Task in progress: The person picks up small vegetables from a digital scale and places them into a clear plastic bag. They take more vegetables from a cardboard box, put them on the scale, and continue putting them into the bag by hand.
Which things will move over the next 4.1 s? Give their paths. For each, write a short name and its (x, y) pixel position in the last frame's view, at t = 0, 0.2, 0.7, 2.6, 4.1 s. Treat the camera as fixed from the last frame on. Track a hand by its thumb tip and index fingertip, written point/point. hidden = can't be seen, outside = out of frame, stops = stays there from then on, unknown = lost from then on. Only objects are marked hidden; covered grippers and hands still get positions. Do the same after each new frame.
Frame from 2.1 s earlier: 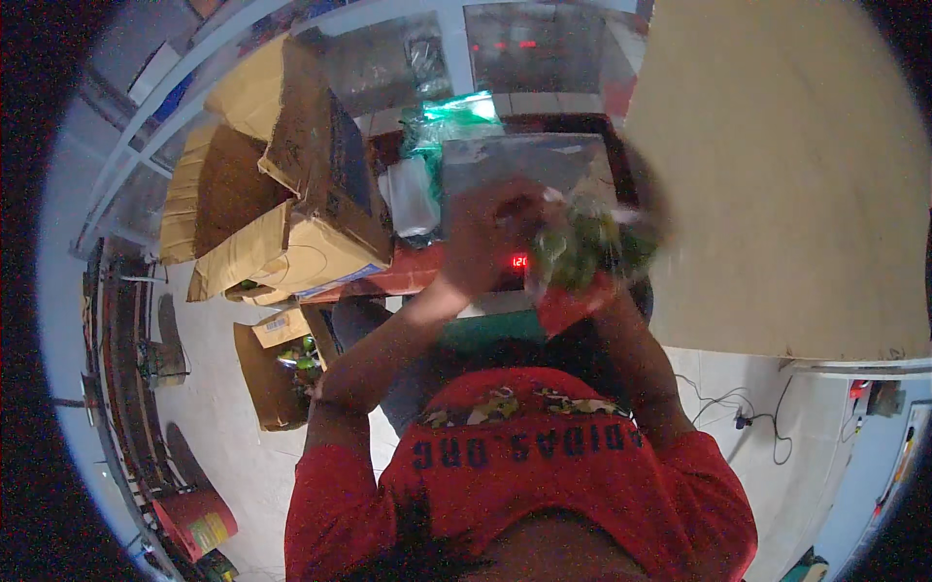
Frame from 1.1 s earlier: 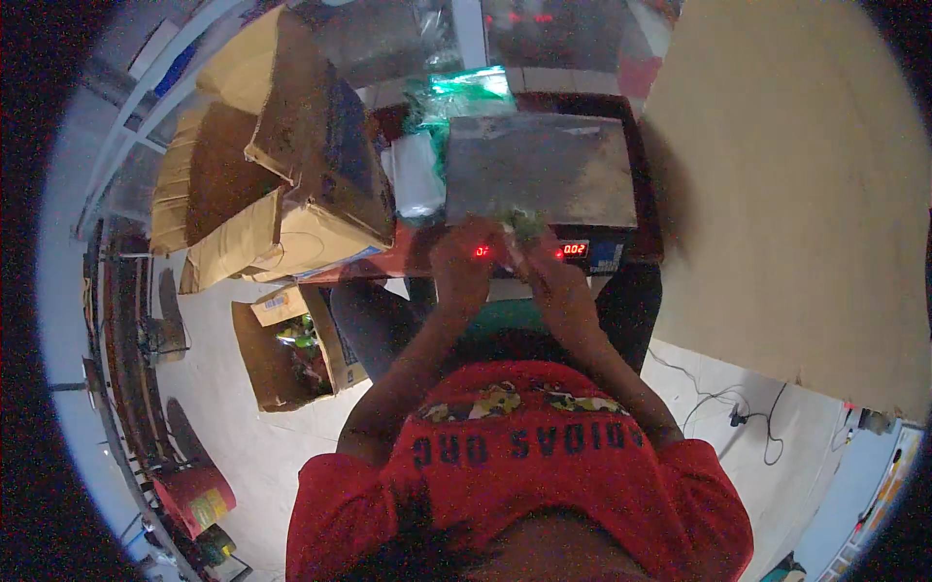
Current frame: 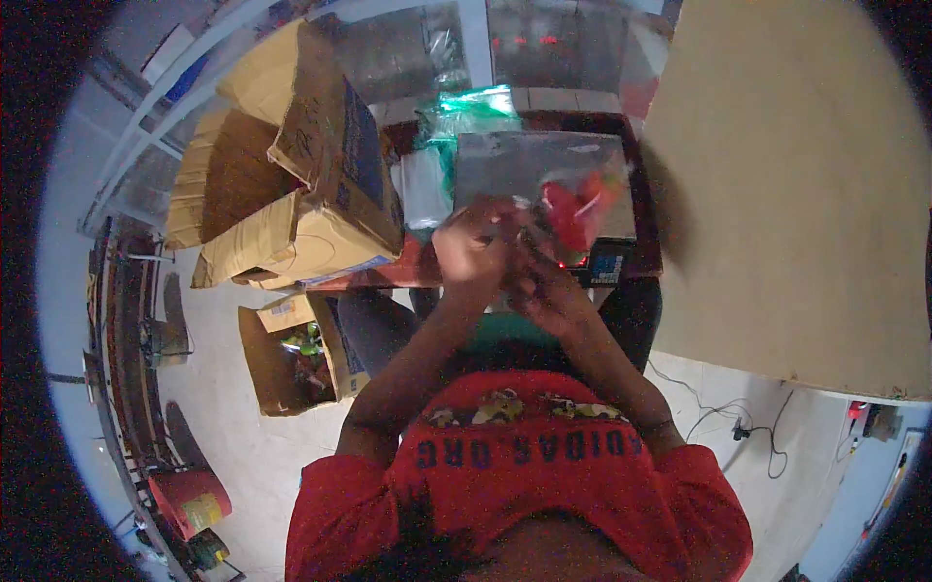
clear plastic bag of red and green peppers: (571, 214) (539, 253) (567, 318) (559, 239) (539, 210)
left hand: (520, 219)/(517, 210) (515, 225)/(511, 218) (563, 273)/(564, 258) (566, 189)/(560, 175) (528, 196)/(528, 184)
right hand: (540, 240)/(520, 248) (548, 239)/(538, 252) (597, 251)/(596, 242) (575, 175)/(571, 171) (541, 186)/(542, 184)

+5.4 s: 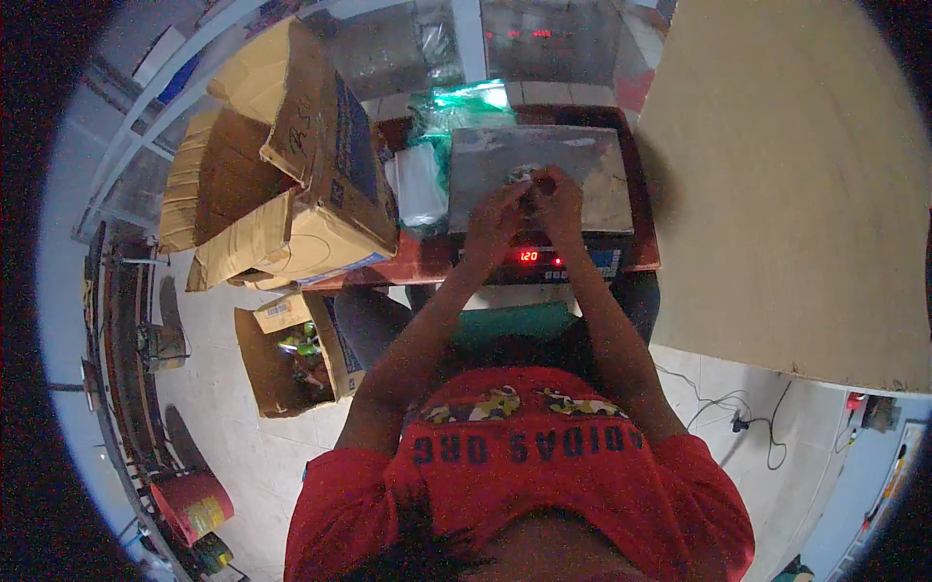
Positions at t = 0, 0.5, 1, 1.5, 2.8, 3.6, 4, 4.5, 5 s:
clear plastic bag of red and green peppers: (527, 204) (528, 203) (530, 202) (537, 203) (537, 202) (534, 204) (534, 205) (537, 221) (547, 242)
left hand: (520, 210)/(527, 188) (518, 182)/(516, 175) (521, 176)/(518, 173) (525, 181)/(522, 174) (525, 184)/(520, 176) (523, 191)/(524, 181) (531, 195)/(531, 178) (535, 206)/(537, 183) (539, 215)/(539, 200)
right hand: (533, 185)/(537, 178) (532, 185)/(536, 176) (532, 182)/(541, 171) (540, 184)/(548, 172) (541, 187)/(548, 178) (540, 182)/(544, 175) (539, 191)/(544, 189) (544, 190)/(551, 190) (567, 195)/(569, 202)

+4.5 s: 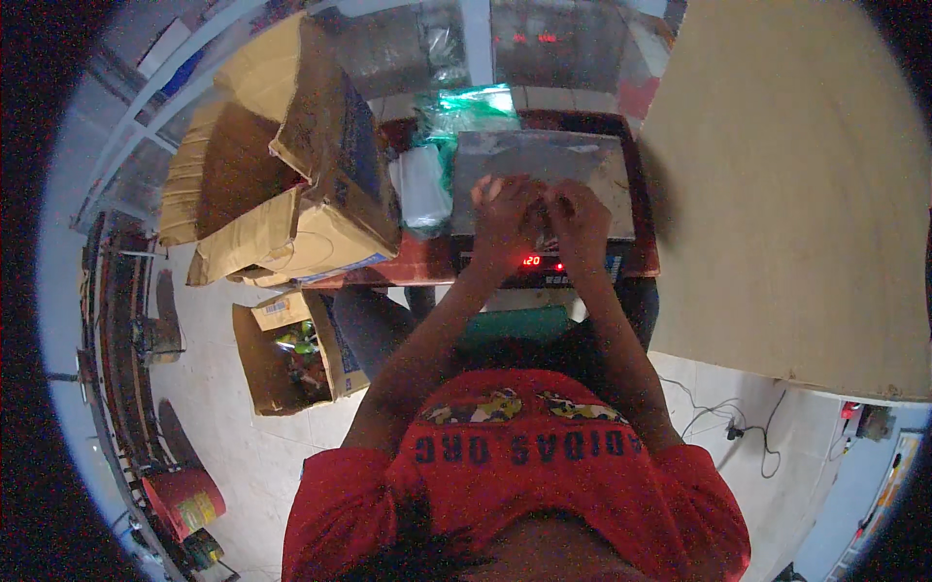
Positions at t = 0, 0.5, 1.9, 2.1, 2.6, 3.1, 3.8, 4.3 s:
clear plastic bag of red and green peppers: (543, 226) (552, 247) (548, 256) (558, 249) (554, 237) (560, 238) (559, 232) (536, 235)
left hand: (541, 210)/(544, 188) (546, 219)/(546, 205) (544, 224)/(550, 212) (546, 229)/(553, 210) (544, 223)/(544, 206) (565, 222)/(566, 204) (558, 229)/(560, 209) (502, 213)/(516, 201)
right hand: (551, 195)/(558, 196) (573, 201)/(575, 208) (568, 222)/(569, 234) (569, 209)/(565, 214) (565, 213)/(565, 211) (572, 218)/(573, 211) (578, 209)/(580, 212) (553, 229)/(536, 213)

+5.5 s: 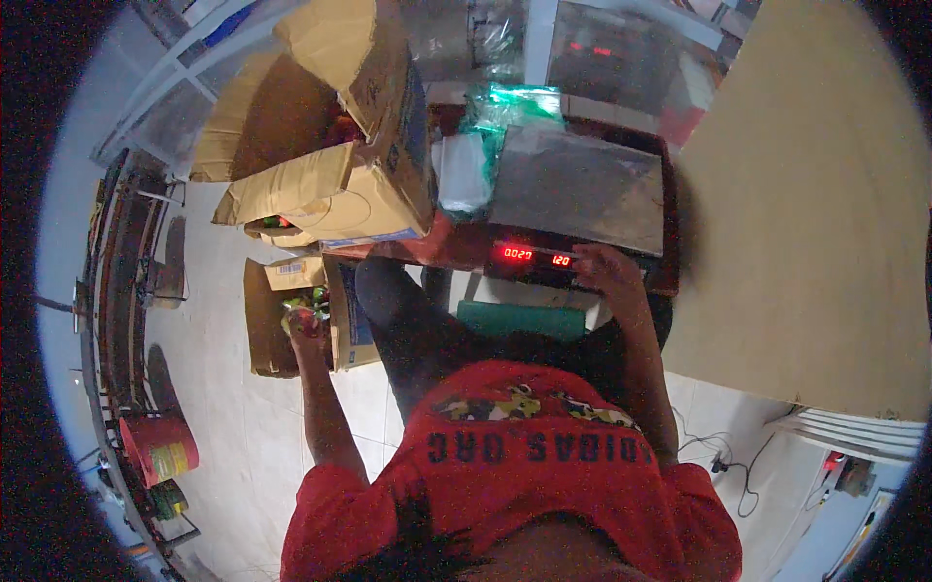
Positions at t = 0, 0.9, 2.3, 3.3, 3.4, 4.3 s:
empty clear plastic bag: hidden (461, 167) (464, 128) (567, 162) (567, 168) (568, 185)
left hand: (300, 315)/(304, 309) (464, 204)/(465, 184) (468, 68)/(464, 78) (471, 86)/(469, 96) (468, 92)/(467, 103) (467, 114)/(466, 111)
right hand: (588, 265)/(583, 249) (598, 269)/(594, 257) (557, 230)/(564, 207) (694, 176)/(686, 170) (701, 174)/(694, 171) (704, 166)/(696, 166)

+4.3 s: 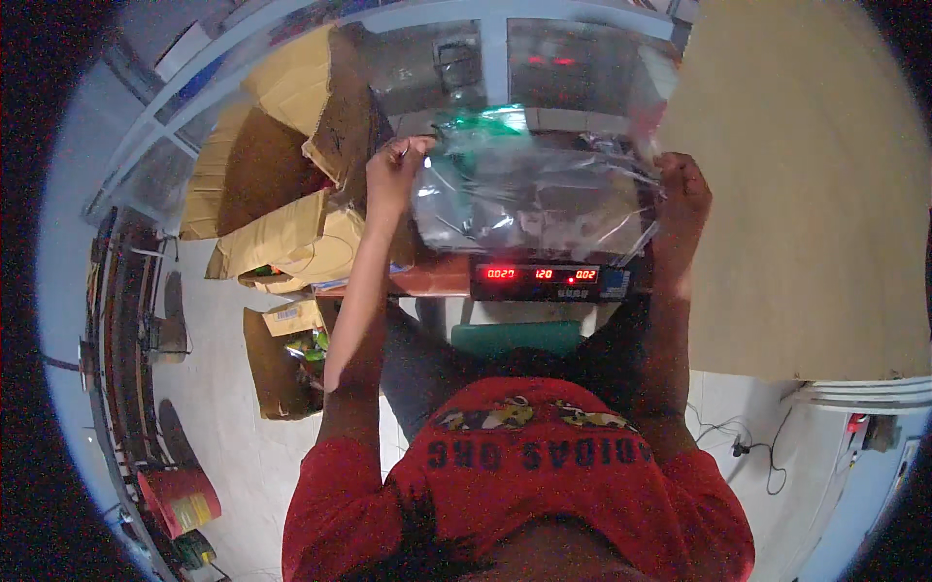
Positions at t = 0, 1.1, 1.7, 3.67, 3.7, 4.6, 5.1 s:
empty clear plastic bag: (536, 201) (547, 254) (538, 274) (550, 242) (551, 242) (556, 275) (539, 267)
left hand: (431, 145)/(430, 141) (528, 197)/(526, 199) (524, 223)/(522, 224) (520, 215)/(517, 218) (523, 215)/(520, 219) (534, 229)/(540, 224) (521, 242)/(537, 237)
right hand: (667, 161)/(660, 162) (552, 219)/(559, 222) (540, 246)/(547, 245) (556, 229)/(557, 203) (555, 230)/(556, 208) (568, 214)/(566, 223) (600, 216)/(582, 216)

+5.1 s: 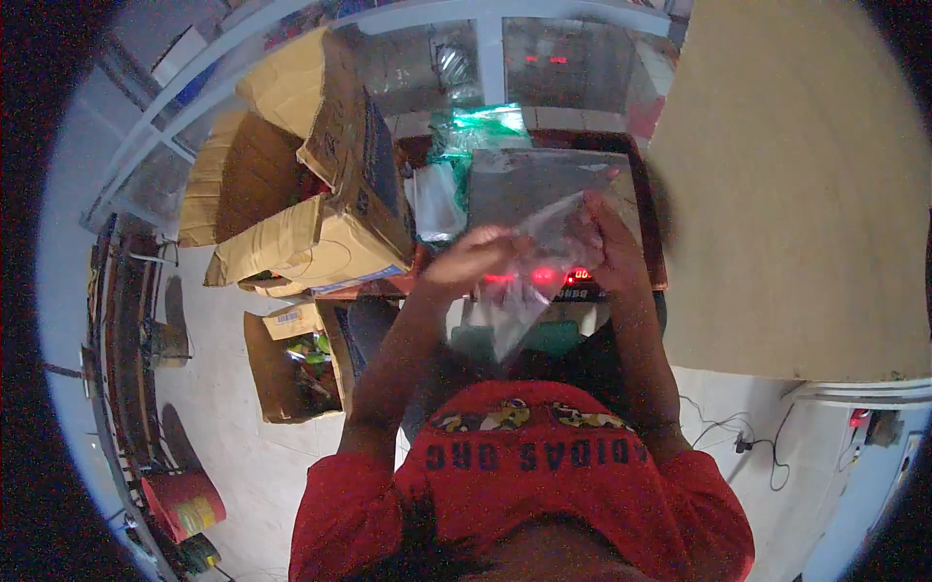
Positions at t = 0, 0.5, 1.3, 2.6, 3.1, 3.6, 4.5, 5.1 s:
empty clear plastic bag: (534, 269) (517, 265) (535, 268) (531, 268) (546, 255) (545, 244) (539, 240) (530, 230)
left hand: (516, 244)/(532, 239) (489, 232)/(509, 231) (492, 239)/(510, 236) (249, 97)/(263, 89) (318, 155)/(312, 149) (344, 159)/(327, 147) (386, 143)/(381, 129) (381, 144)/(376, 132)
right hand: (596, 216)/(577, 217) (569, 220)/(561, 225) (564, 239)/(557, 234) (576, 254)/(571, 243) (587, 261)/(589, 248) (573, 262)/(579, 236) (577, 253)/(581, 238) (571, 237)/(571, 236)

